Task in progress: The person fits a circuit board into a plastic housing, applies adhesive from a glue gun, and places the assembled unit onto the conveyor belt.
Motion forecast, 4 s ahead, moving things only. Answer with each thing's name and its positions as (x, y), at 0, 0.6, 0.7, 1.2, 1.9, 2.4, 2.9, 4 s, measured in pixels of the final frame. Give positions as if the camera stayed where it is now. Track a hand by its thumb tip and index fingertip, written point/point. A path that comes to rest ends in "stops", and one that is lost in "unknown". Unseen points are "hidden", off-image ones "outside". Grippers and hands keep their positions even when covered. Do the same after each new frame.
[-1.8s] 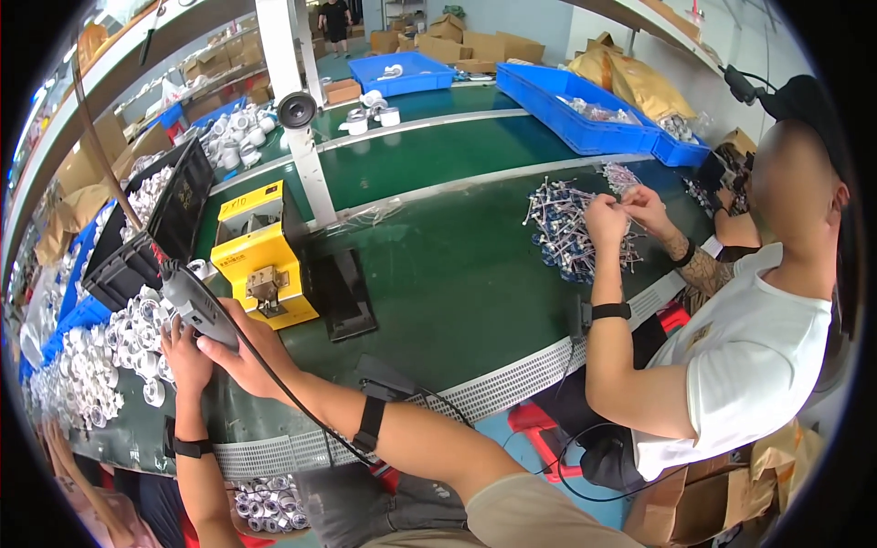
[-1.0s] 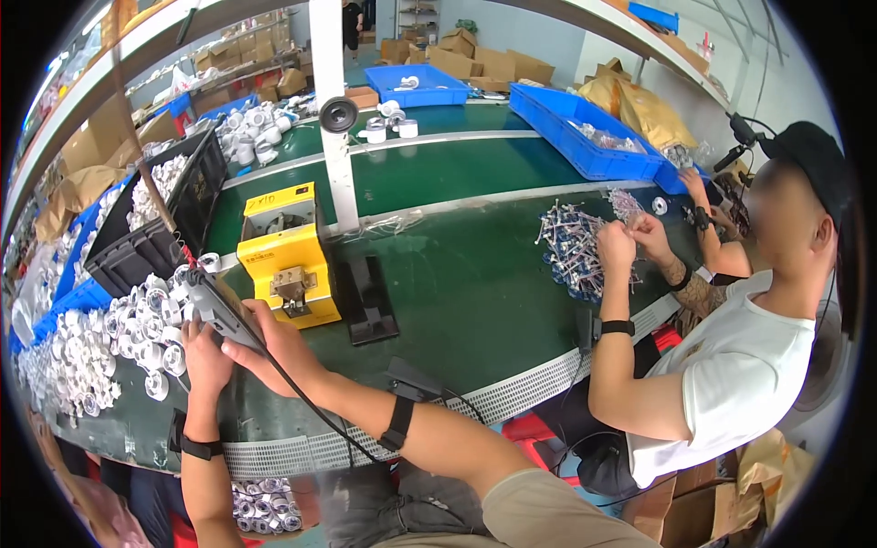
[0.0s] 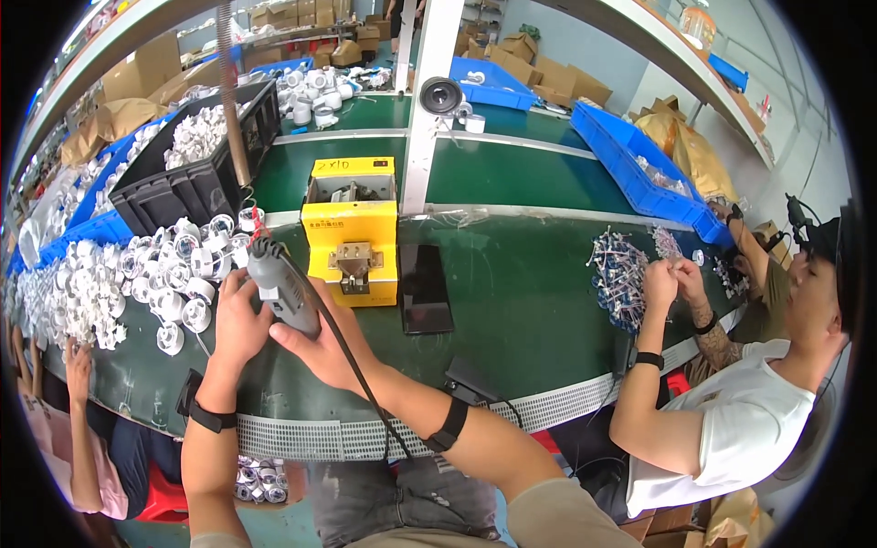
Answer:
gray corded electric screwdriver: (284, 289) (274, 296) (269, 293) (335, 239) stops
white round housing with wired circuit board: hidden hidden (544, 233) (544, 233) (488, 313) (408, 380) (373, 352) (354, 348)
left hand: (266, 308)/(265, 283) (265, 312)/(262, 288) (257, 314)/(258, 292) (281, 321)/(286, 319) (362, 378)/(369, 378) (409, 412)/(400, 350) (379, 374)/(375, 318) (344, 325)/(372, 315)
right hand: (273, 333)/(292, 278) (272, 337)/(291, 281) (267, 336)/(285, 280) (440, 208)/(458, 193) (465, 272)/(485, 287) (430, 299)/(410, 338) (404, 324)/(397, 315) (377, 361)/(377, 339)

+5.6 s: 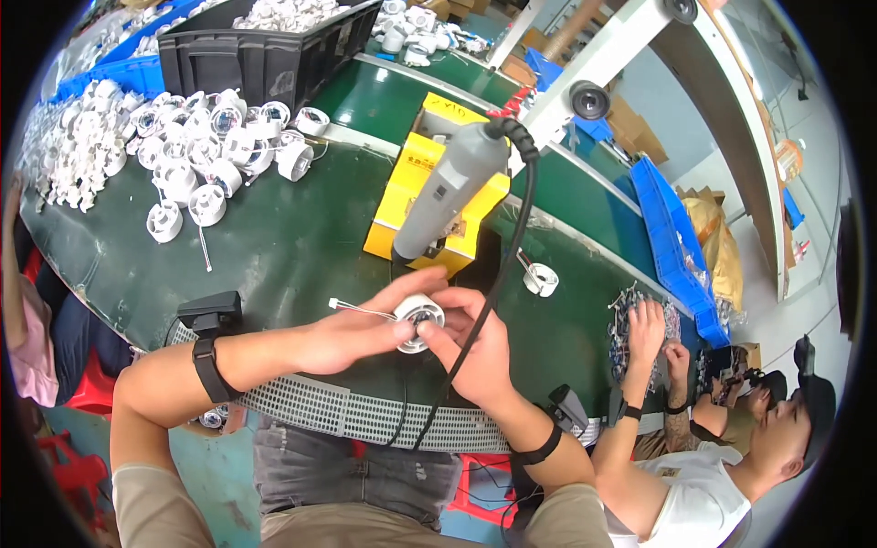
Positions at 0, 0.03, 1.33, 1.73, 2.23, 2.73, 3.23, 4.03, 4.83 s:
gray corded electric screwdriver: (449, 189) (449, 189) (546, 168) (513, 223) (500, 226) (485, 225) (483, 231) (448, 188) (448, 188)
white round housing with wired circuit board: (418, 323) (417, 322) (394, 291) (390, 287) (388, 289) (386, 289) (382, 289) (268, 196) (268, 196)
white round housing with wired circuit board: (540, 279) (540, 279) (540, 279) (540, 279) (540, 279) (540, 279) (540, 279) (502, 280) (380, 301)
left hand: (415, 328)/(438, 271) (420, 335)/(440, 275) (388, 289)/(396, 277) (388, 286)/(396, 276) (387, 283)/(396, 277) (389, 286)/(393, 276) (383, 288)/(388, 272) (389, 331)/(407, 300) (391, 340)/(413, 271)
right hand: (420, 327)/(433, 295) (421, 327)/(432, 297) (520, 165)/(521, 143) (489, 229)/(483, 192) (475, 237)/(473, 197) (463, 238)/(460, 199) (450, 254)/(439, 211) (508, 258)/(503, 248) (428, 299)/(421, 292)

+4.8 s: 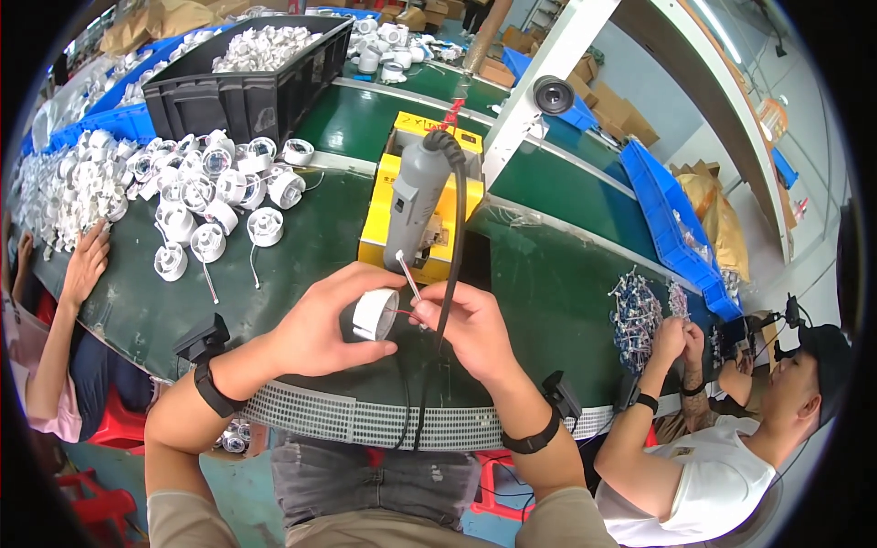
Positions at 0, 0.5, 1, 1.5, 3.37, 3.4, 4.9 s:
gray corded electric screwdriver: (414, 203) (414, 203) (414, 203) (414, 203) (528, 179) (530, 178) (471, 238)
left hand: (390, 349)/(403, 283) (363, 265)/(404, 280) (379, 277)/(409, 291) (354, 256)/(389, 270) (384, 300)/(395, 292) stops
right hand: (421, 307)/(415, 302) (401, 340)/(414, 339) (390, 323)/(403, 315) (401, 331)/(408, 297) (476, 184)/(513, 155) (480, 178)/(516, 152) (418, 246)/(447, 207)

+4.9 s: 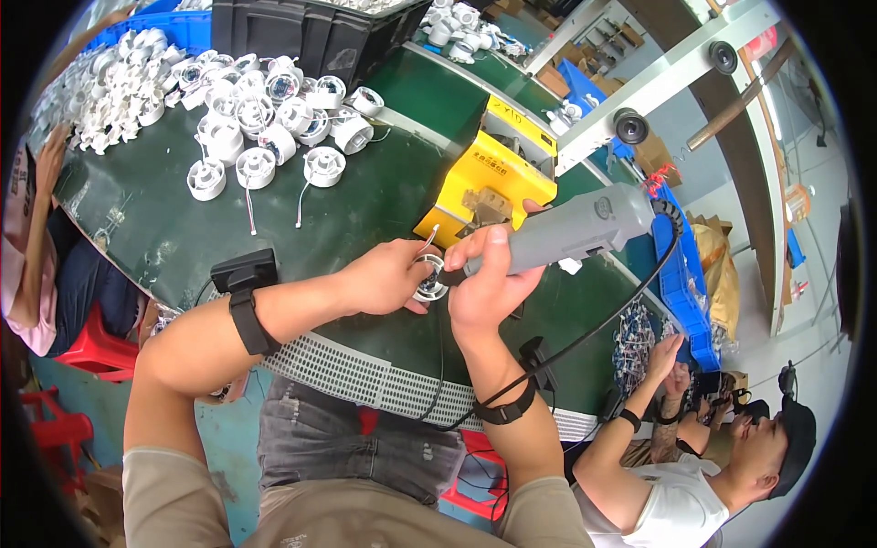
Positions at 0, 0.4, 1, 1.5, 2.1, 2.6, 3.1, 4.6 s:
gray corded electric screwdriver: (562, 233) (547, 227) (510, 187) stops
white round housing with wired circuit board: (429, 277) (430, 279) (319, 141) stops
white round housing with wired circuit board: (571, 264) (571, 264) (569, 264) (457, 302) (428, 290) (418, 270) (427, 281) (436, 285)
left hand: (435, 265)/(441, 266) (438, 263)/(441, 267) (390, 224)/(405, 187) (449, 302)/(471, 276) (427, 283)/(459, 279) (424, 226)/(446, 266) (432, 228)/(454, 264) (443, 273)/(460, 247)
right hand: (500, 226)/(529, 198) (476, 235)/(503, 199) (560, 270)/(574, 269) (441, 317)/(477, 310) (472, 296)/(469, 278) (459, 298)/(458, 296) (455, 295)/(466, 294) (442, 292)/(453, 265)

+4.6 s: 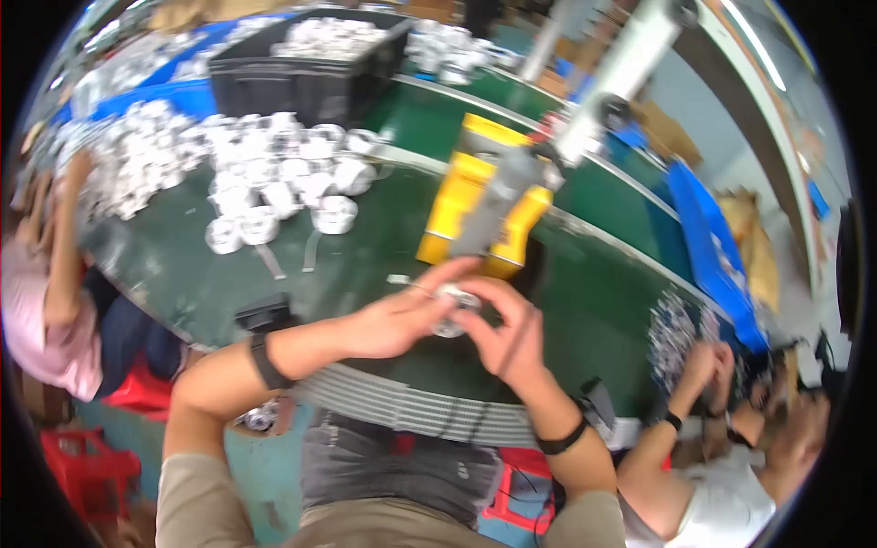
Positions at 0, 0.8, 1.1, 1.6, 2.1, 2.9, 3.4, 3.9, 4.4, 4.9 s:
gray corded electric screwdriver: (499, 203) (534, 207) (602, 188) (589, 182) (587, 185) (532, 236) (524, 230) (501, 210) stops
white round housing with wired circuit board: (451, 310) (441, 301) (437, 299) (438, 299) (436, 296) (435, 296) (437, 296) (297, 220) stops
white round housing with wired circuit board: hidden hidden hidden (591, 265) (591, 265) (591, 265) (591, 265) (601, 261) (563, 271) (450, 328)
left hand: (454, 298)/(474, 270) (450, 299)/(464, 283) (447, 295)/(457, 287) (448, 292)/(456, 285) (444, 292)/(454, 283) (446, 289)/(459, 285) (448, 284)/(460, 280) (370, 231)/(382, 178) (441, 316)/(459, 289) (461, 317)/(477, 300)
right hand: (460, 316)/(468, 289) (497, 227)/(538, 189) (567, 186)/(578, 163) (557, 180)/(565, 165) (556, 184)/(563, 173) (504, 239)/(513, 210) (479, 246)/(490, 214) (594, 262)/(606, 244) (555, 264)/(577, 276) (446, 335)/(471, 289)

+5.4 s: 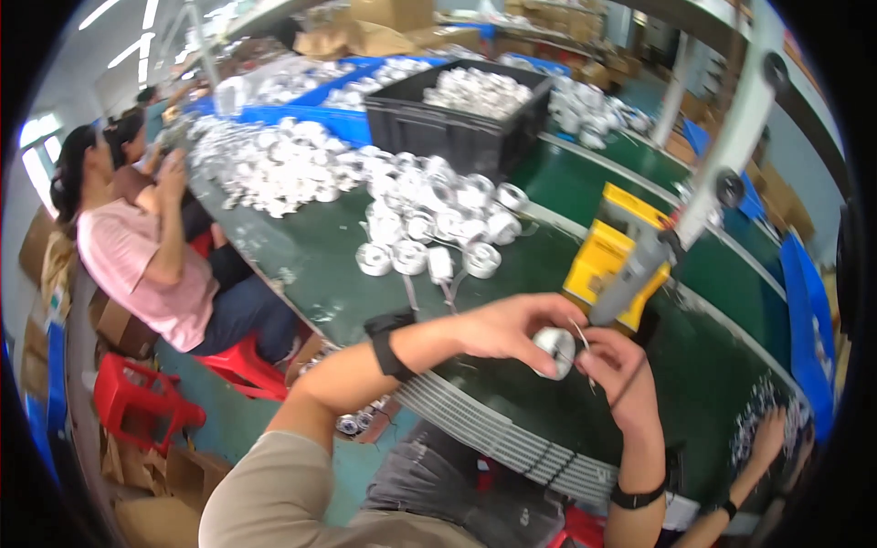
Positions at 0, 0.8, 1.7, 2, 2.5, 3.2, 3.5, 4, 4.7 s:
gray corded electric screwdriver: (630, 279) (630, 279) (630, 279) (630, 279) (630, 279) (707, 261) (698, 252) (691, 243) (651, 296)
left hand: (551, 376)/(586, 322) (551, 311)/(571, 313) (546, 331)/(577, 320) (551, 328)/(588, 309) (562, 351)/(577, 328) (549, 345)/(562, 336) (550, 344)/(561, 338) stops
right hand: (587, 355)/(581, 342) (569, 352)/(577, 352) (570, 354)/(568, 333) (565, 350)/(580, 341) (586, 334)/(593, 328) (683, 255)/(683, 232) (672, 247)/(672, 229) (663, 242)/(661, 230) (616, 301)/(618, 272)

